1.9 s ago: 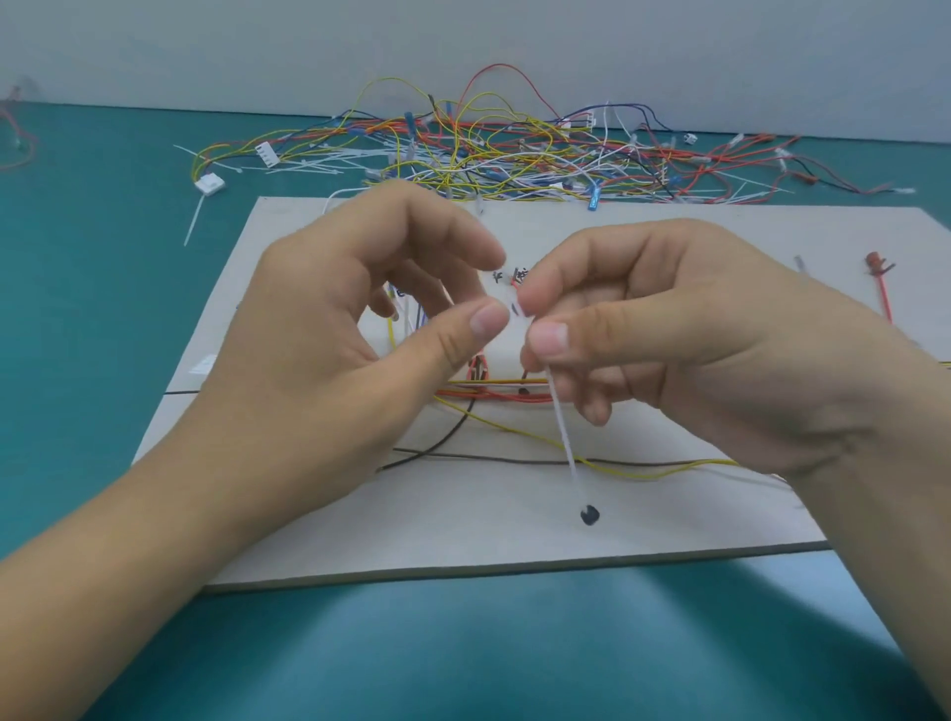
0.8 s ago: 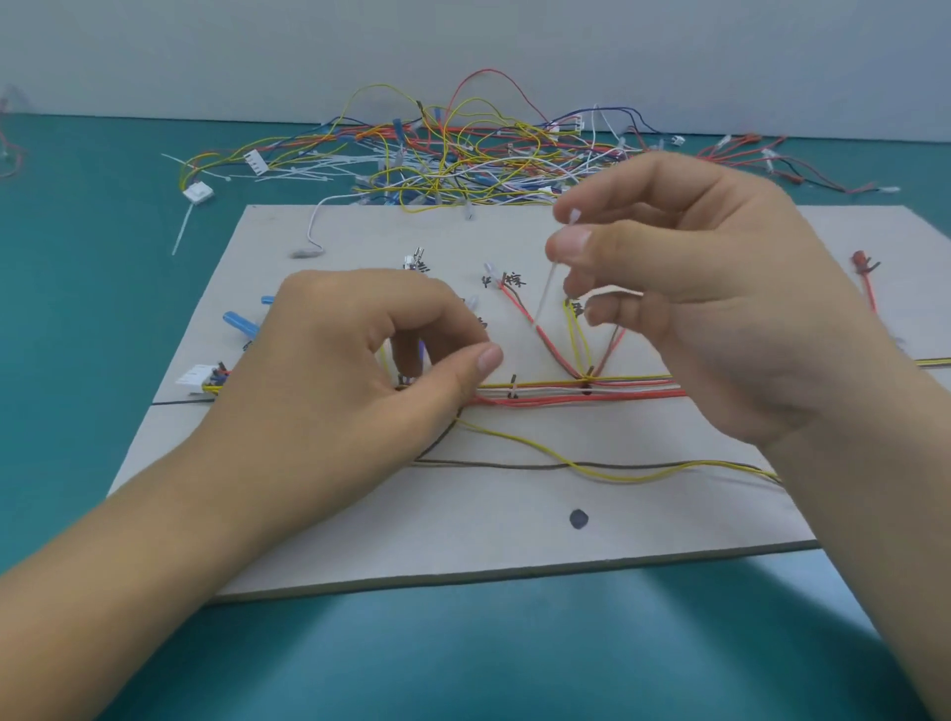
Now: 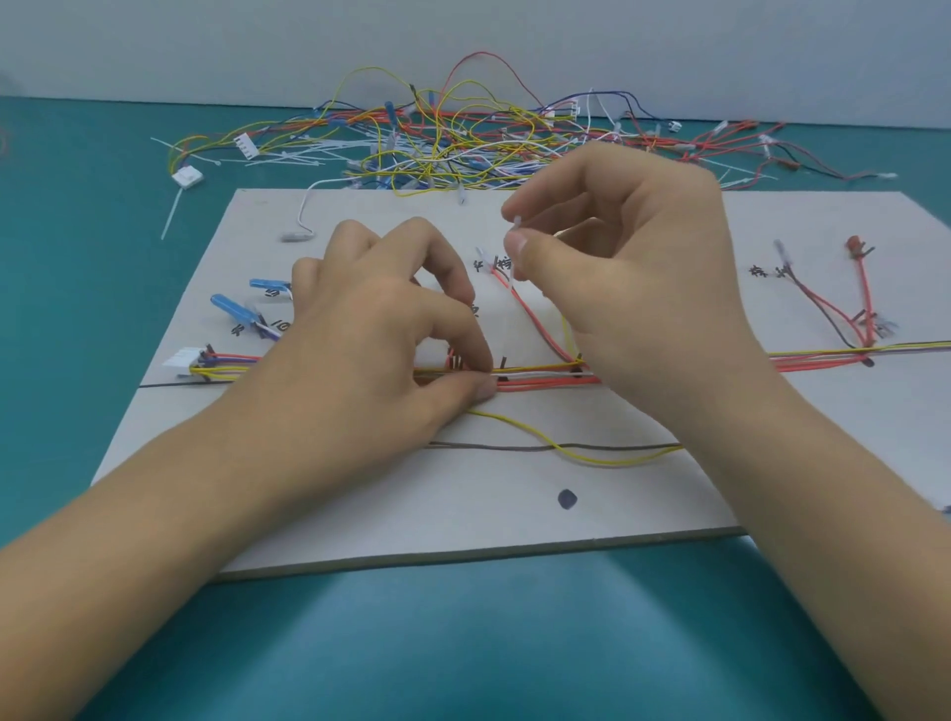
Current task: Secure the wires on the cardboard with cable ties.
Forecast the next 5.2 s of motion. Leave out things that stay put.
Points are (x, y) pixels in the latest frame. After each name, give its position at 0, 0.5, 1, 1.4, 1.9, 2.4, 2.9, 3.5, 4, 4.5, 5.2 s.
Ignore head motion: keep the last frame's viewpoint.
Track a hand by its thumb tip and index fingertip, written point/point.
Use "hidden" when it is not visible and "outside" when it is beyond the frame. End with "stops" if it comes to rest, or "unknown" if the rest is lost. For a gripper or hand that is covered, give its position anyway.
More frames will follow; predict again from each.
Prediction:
white cable tie: (504, 290) (493, 320) (494, 323) (525, 312) (516, 315) (510, 328) (511, 335) (511, 342) (512, 346) (508, 347) hidden
left hand: (507, 384)/(493, 378) (501, 380)/(488, 378) (491, 392)/(492, 365) (495, 384)/(494, 377) (500, 379)/(493, 376) (506, 399)/(506, 407) (496, 387)/(505, 390) (538, 408)/(525, 404) (539, 402)/(518, 405) (498, 365)/(484, 354) (491, 349)/(462, 349)
right hand: (518, 239)/(511, 221) (505, 277)/(484, 272) (511, 267)/(491, 263) (539, 244)/(518, 238) (544, 241)/(526, 234) (531, 272)/(512, 264) (530, 277)/(514, 268) (531, 278)/(513, 270) (533, 284)/(516, 276) (528, 297)/(508, 287) (525, 319)/(500, 310)

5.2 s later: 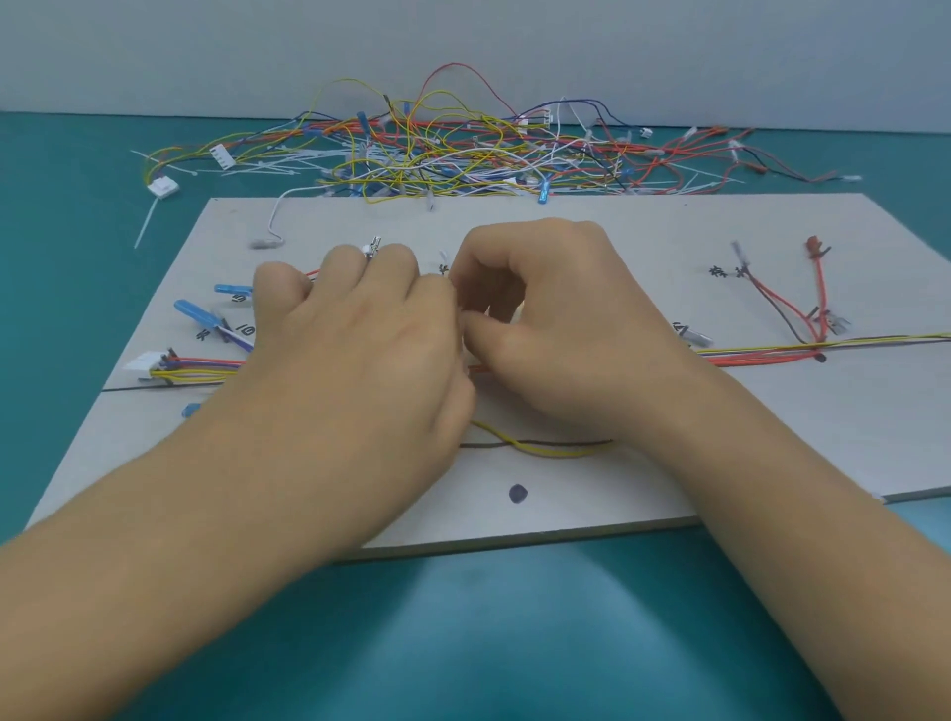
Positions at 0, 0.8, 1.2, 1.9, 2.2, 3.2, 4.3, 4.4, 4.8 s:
left hand: (443, 349)/(418, 349) (480, 362)/(471, 375) (484, 353)/(473, 363) (465, 358)/(471, 362) (476, 370)/(476, 359) (463, 348)/(470, 363) (472, 347)/(470, 327) (468, 348)/(467, 330) (471, 351)/(461, 338)
right hand: (481, 319)/(456, 311) (483, 341)/(466, 336) (490, 345)/(471, 339) (485, 346)/(485, 338) (486, 351)/(484, 341) (495, 343)/(492, 338) (479, 355)/(486, 353) (475, 357)/(485, 354) (489, 347)/(492, 347)

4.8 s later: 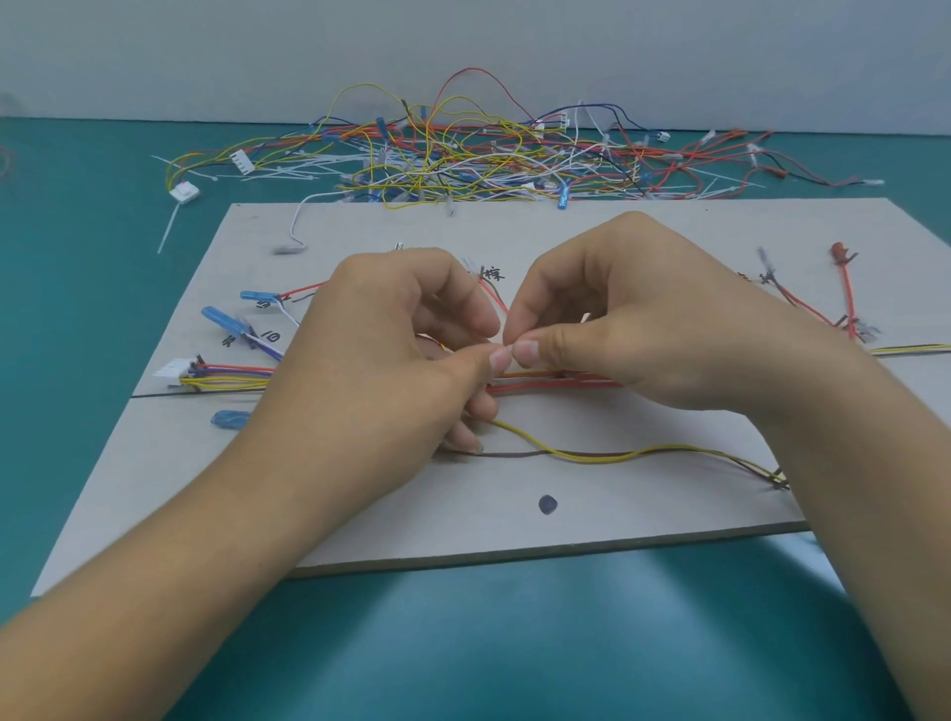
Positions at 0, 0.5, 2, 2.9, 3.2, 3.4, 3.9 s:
left hand: (498, 360)/(491, 347) (497, 342)/(491, 345) (493, 362)/(497, 378) (495, 363)/(493, 378) (489, 360)/(496, 375) stops
right hand: (516, 356)/(520, 356) (522, 343)/(513, 353) (521, 300)/(513, 304) (518, 304)/(526, 306) (521, 299)/(532, 298) (523, 297)/(542, 299) (530, 294)/(543, 294)

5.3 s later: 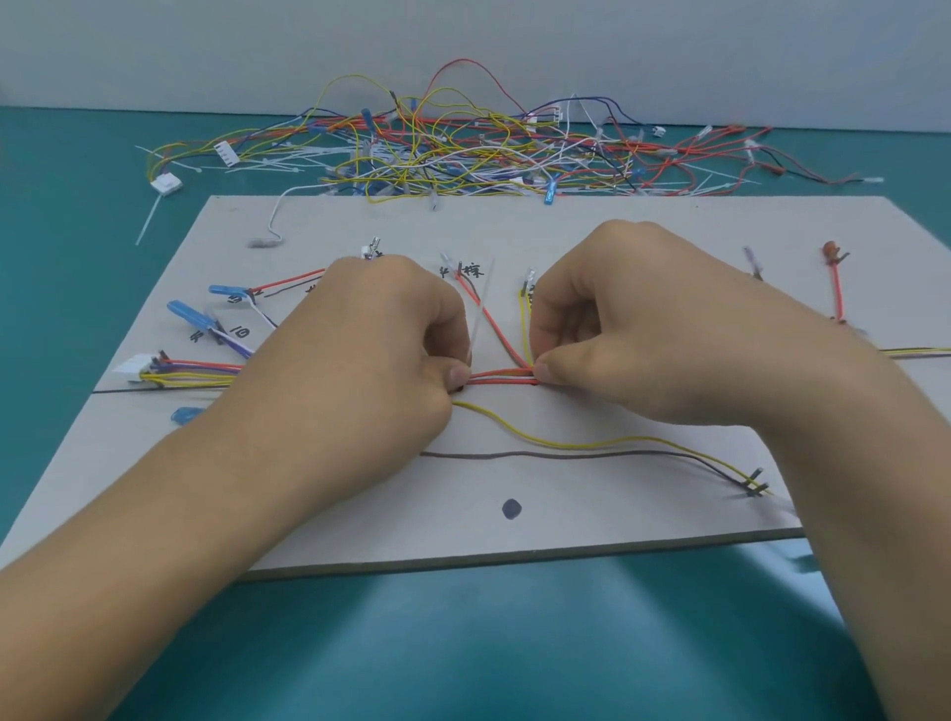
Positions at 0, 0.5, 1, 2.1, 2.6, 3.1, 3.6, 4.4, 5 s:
white cable tie: (478, 317) (373, 304) stops
left hand: (455, 365)/(448, 379) (367, 369)/(409, 343) (421, 313)/(412, 342) (420, 301)/(401, 328) (422, 307)/(409, 330) (416, 310)/(408, 328) stops
right hand: (545, 358)/(553, 370) (459, 357)/(454, 364) (561, 264)/(531, 276) (625, 182)/(627, 177) (627, 175)/(605, 174) (578, 189)/(561, 181) (582, 190)/(567, 183) (613, 153)/(586, 157) (553, 169)/(523, 182)

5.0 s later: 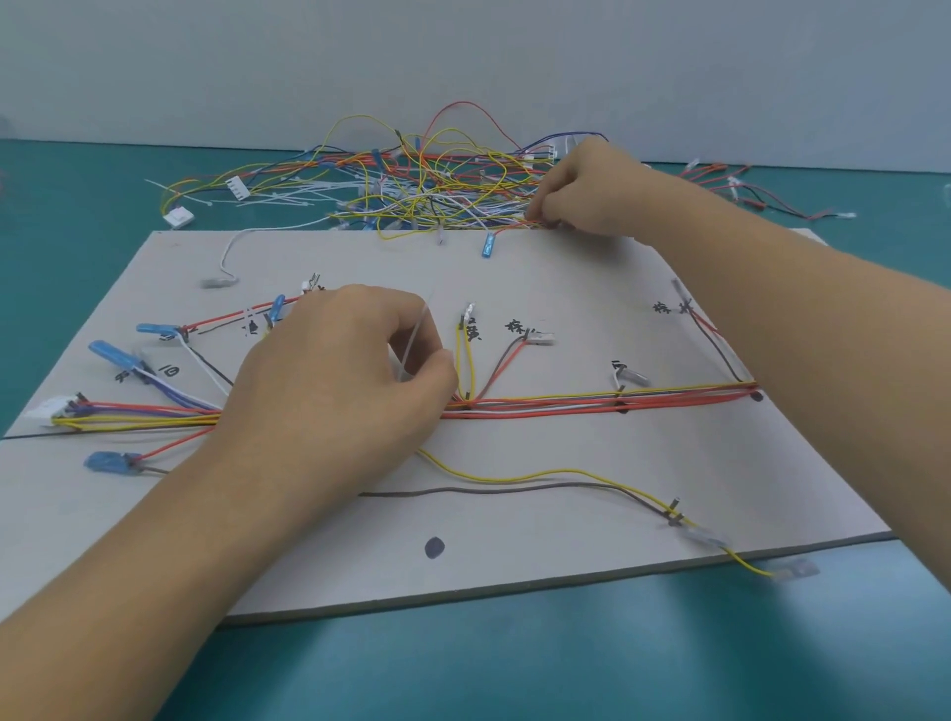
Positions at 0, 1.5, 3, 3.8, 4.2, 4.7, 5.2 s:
white cable tie: hidden hidden hidden (543, 218) (546, 198) (560, 181) (499, 345)
left hand: (443, 351)/(433, 365) (444, 355)/(436, 372) (441, 355)/(430, 374) (443, 361)/(436, 373) (444, 355)/(432, 374) (440, 357)/(433, 376) (398, 323)/(427, 280)
right hand: (555, 206)/(527, 217) (574, 215)/(576, 203) (585, 161)/(578, 148) (538, 227)/(564, 215) (540, 193)/(586, 194) (570, 147)/(582, 168) (508, 320)/(466, 307)

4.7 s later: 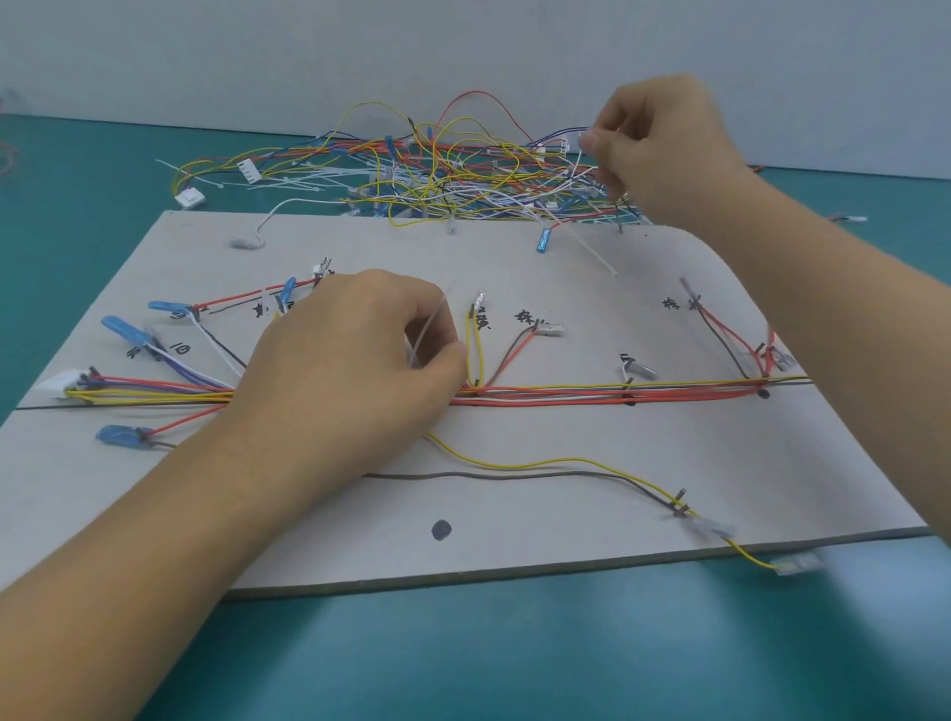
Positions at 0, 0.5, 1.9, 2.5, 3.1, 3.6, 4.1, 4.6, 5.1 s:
white cable tie: (574, 174) (511, 332) (543, 305) (532, 298) (545, 300) (522, 287) (473, 347) (479, 352) (470, 366)
left hand: (451, 344)/(443, 362) (410, 308)/(441, 265) (507, 391)/(486, 402) (504, 389)/(485, 403) (490, 376)/(484, 374) (479, 394)/(469, 399) (475, 381)/(456, 388) (475, 399)/(461, 380) (502, 436)/(478, 420)
right hand: (585, 139)/(597, 161) (520, 308)/(479, 294) (561, 291)/(534, 297) (553, 281)/(531, 280) (566, 272)/(557, 268) (547, 264)/(540, 259) (487, 332)/(473, 331) (497, 329)/(479, 328) (486, 343)/(467, 340)

